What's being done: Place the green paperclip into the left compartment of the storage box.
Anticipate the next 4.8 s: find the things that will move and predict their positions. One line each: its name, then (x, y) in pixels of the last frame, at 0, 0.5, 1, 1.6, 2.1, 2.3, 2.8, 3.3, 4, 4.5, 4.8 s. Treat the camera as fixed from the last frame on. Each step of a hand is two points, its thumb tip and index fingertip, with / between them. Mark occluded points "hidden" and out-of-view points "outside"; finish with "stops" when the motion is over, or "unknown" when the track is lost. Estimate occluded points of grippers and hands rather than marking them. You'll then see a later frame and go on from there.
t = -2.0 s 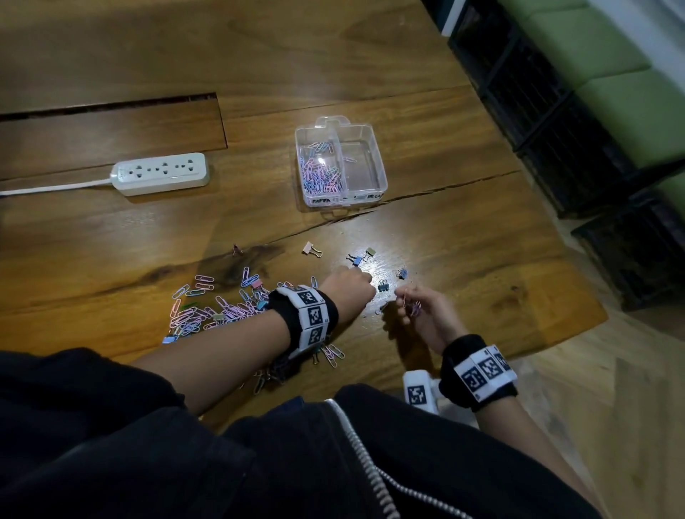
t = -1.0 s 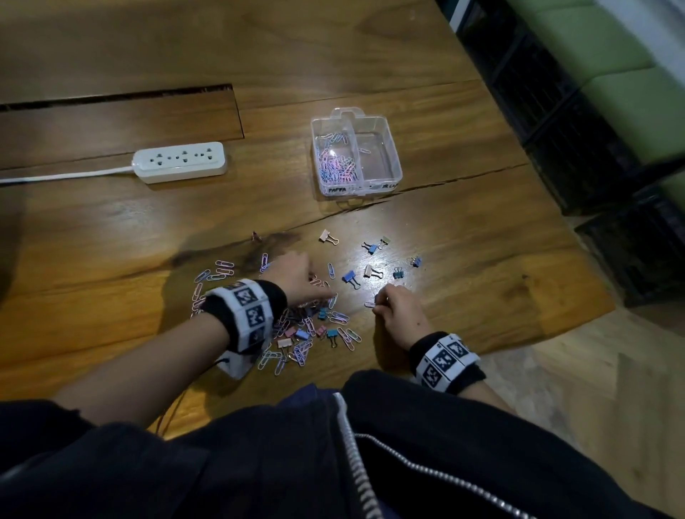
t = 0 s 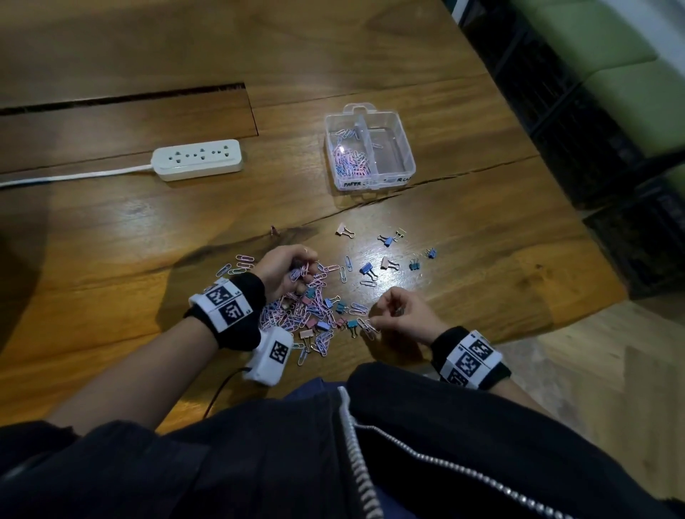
bunch of pink striped paperclips: (395, 310) (396, 299) (397, 287) (387, 272) (379, 260) (373, 268) hidden hidden hidden (345, 159) hidden
bunch of pastel paperclips: (299, 273) hidden hidden hidden hidden hidden (268, 266) hidden hidden (295, 181) (336, 147)
left hand: (313, 254)/(315, 260) (370, 304)/(364, 293) (362, 284)/(354, 287) (341, 267)/(319, 271) (345, 270)/(332, 265) (338, 267)/(327, 276) (281, 253)/(282, 254) (289, 318)/(275, 280) (281, 262)/(279, 278) (306, 165)/(305, 166) (341, 122)/(347, 133)
right hand: (369, 318)/(379, 311) (381, 319)/(381, 316) (388, 295)/(382, 289) (366, 274)/(371, 273) (367, 262)/(365, 261) (366, 259)/(359, 258) (314, 278)/(328, 269) (319, 284)/(319, 278) (353, 187)/(356, 190) (346, 156)/(340, 151) (378, 155)/(376, 149)

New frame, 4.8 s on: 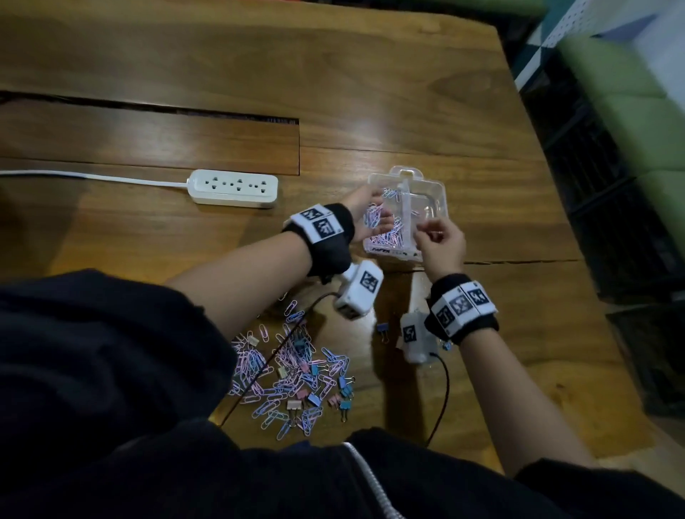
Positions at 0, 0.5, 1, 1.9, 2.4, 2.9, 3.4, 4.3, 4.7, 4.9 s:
small bunch of striped paperclips: hidden hidden (336, 347) (353, 350) (385, 354) (387, 353) (389, 351) (388, 360) hidden hidden
teal binder clip: hidden hidden hidden (330, 341) (330, 341) (330, 341) (330, 341) (330, 341) (349, 340) (358, 340)
left hand: (385, 194)/(388, 204) (351, 235)/(356, 236) (281, 348)/(312, 299) (300, 326)/(302, 336) (324, 339)/(317, 326) (301, 315)/(302, 325) (319, 360)/(311, 344) (315, 322)/(319, 336) (326, 360)/(330, 335) (332, 355)/(338, 333)
right hand: (415, 232)/(414, 227) (358, 338)/(354, 326) (337, 347)/(331, 330) (361, 349)/(352, 339) (376, 329)/(376, 337) (341, 346)/(347, 342) (375, 352)/(370, 344) (366, 354)/(368, 361) (351, 339)/(332, 334) (376, 336)/(357, 337)

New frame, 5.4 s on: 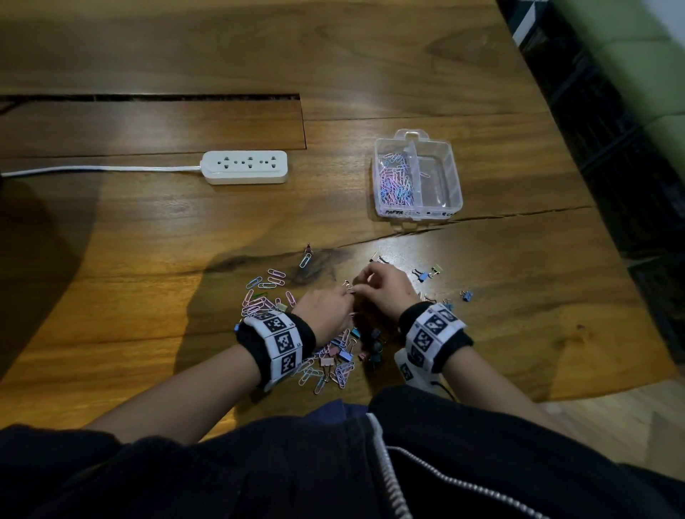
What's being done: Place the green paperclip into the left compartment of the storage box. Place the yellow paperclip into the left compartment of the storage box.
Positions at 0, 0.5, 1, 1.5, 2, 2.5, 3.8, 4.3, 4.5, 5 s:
bunch of pastel paperclips: hidden (292, 270) hidden hidden hidden hidden hidden (310, 274) (326, 238) (385, 185)
small bunch of striped paperclips: hidden (376, 291) hidden hidden hidden hidden hidden hidden (398, 181) hidden
pink binder clip: (337, 290) (337, 290) (354, 273) stops
left hand: (356, 310)/(350, 301) (296, 251)/(295, 261) (310, 254)/(297, 261) (296, 263)/(292, 272) (283, 297)/(269, 271) (309, 300)/(296, 294) (304, 325)/(286, 320) (309, 272)/(302, 287) (334, 232)/(326, 240) (390, 188)/(387, 177)
right hand: (352, 286)/(358, 286) (361, 294)/(362, 295) (366, 284)/(352, 284) (335, 315)/(340, 298) (320, 315)/(320, 300) (338, 297)/(343, 298) (340, 304)/(345, 308) (404, 178)/(401, 179) (396, 166)/(393, 169) (413, 249)/(408, 246)

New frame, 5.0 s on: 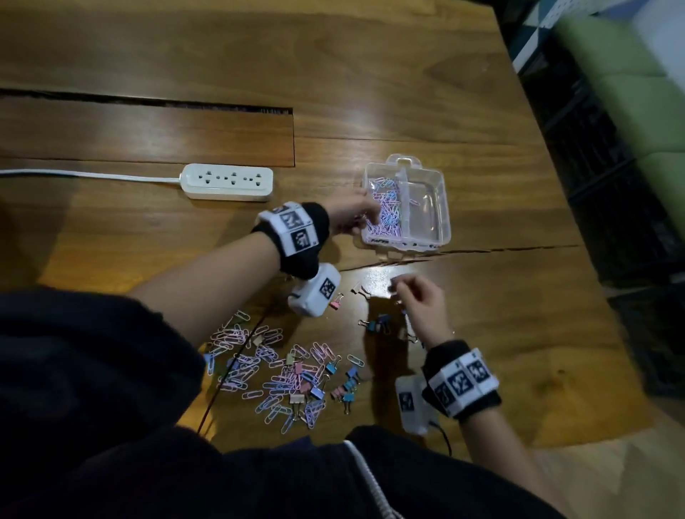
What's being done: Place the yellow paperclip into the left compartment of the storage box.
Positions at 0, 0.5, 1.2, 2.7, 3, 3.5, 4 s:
bunch of pastel paperclips: (369, 218) (382, 206) hidden hidden hidden hidden hidden
bunch of pastel paperclips: hidden hidden (245, 335) (275, 342) (271, 340) (264, 337) hidden
left hand: (375, 221)/(372, 212) (380, 198)/(387, 192) (255, 357)/(250, 316) (287, 357)/(280, 322) (290, 344)/(285, 335) (284, 337)/(269, 328) (311, 344)/(311, 332)
right hand: (395, 285)/(390, 283) (374, 312)/(367, 311) (309, 327)/(308, 299) (308, 337)/(311, 332) (330, 329)/(333, 327) (335, 332)/(343, 343) (336, 352)/(341, 342)

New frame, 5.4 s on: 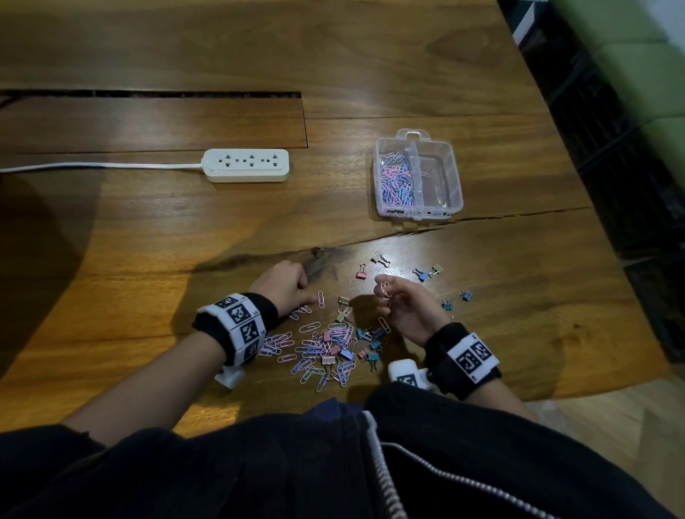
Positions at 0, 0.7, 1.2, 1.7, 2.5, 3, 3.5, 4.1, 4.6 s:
small bunch of striped paperclips: (385, 290) hidden hidden (364, 305) (357, 312) (353, 316) (370, 314) (375, 312) (380, 310)
yellow binder clip: (342, 301) (351, 273) stops
left hand: (319, 295)/(304, 286) (325, 327)/(317, 303) (316, 295)/(302, 293) (299, 283)/(294, 293) (291, 292)/(298, 291) (297, 335)/(288, 317) (305, 295)/(300, 303) (322, 313)/(302, 315) (321, 316)/(313, 317)
right hand: (382, 290)/(378, 280) (367, 287)/(352, 293) (348, 311)/(352, 307) (365, 311)/(353, 299) (334, 320)/(336, 319) (353, 318)/(361, 316) (367, 304)/(355, 302) (347, 328)/(347, 322) (378, 306)/(367, 289)

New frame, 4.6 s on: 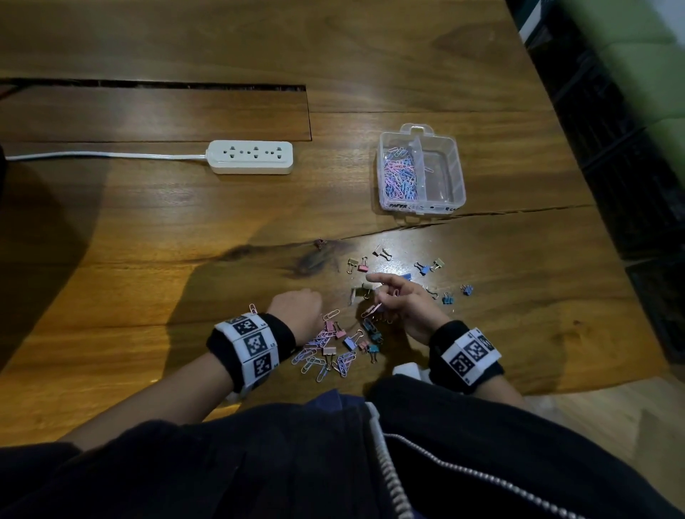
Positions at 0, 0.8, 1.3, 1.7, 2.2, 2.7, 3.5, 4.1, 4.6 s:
bunch of pastel paperclips: hidden hidden hidden (333, 278) (338, 283) (343, 289) (381, 216) (408, 165) hidden
small bunch of striped paperclips: (381, 302) hidden hidden (420, 318) (421, 313) (423, 308) hidden hidden (413, 170)
left hand: (323, 307)/(315, 309) (343, 309)/(327, 304) (357, 272)/(347, 292) (353, 254)/(348, 274) (356, 291)/(345, 298) (352, 279)/(354, 292) (383, 276)/(372, 293) (422, 112)/(410, 147) (329, 222)/(337, 216)
right hand: (379, 298)/(369, 281) (365, 308)/(365, 304) (380, 294)/(387, 297) (406, 298)/(405, 307) (387, 308)/(393, 305) (403, 309)/(408, 315) (386, 326)/(385, 316) (434, 203)/(436, 211) (429, 173)/(418, 160)

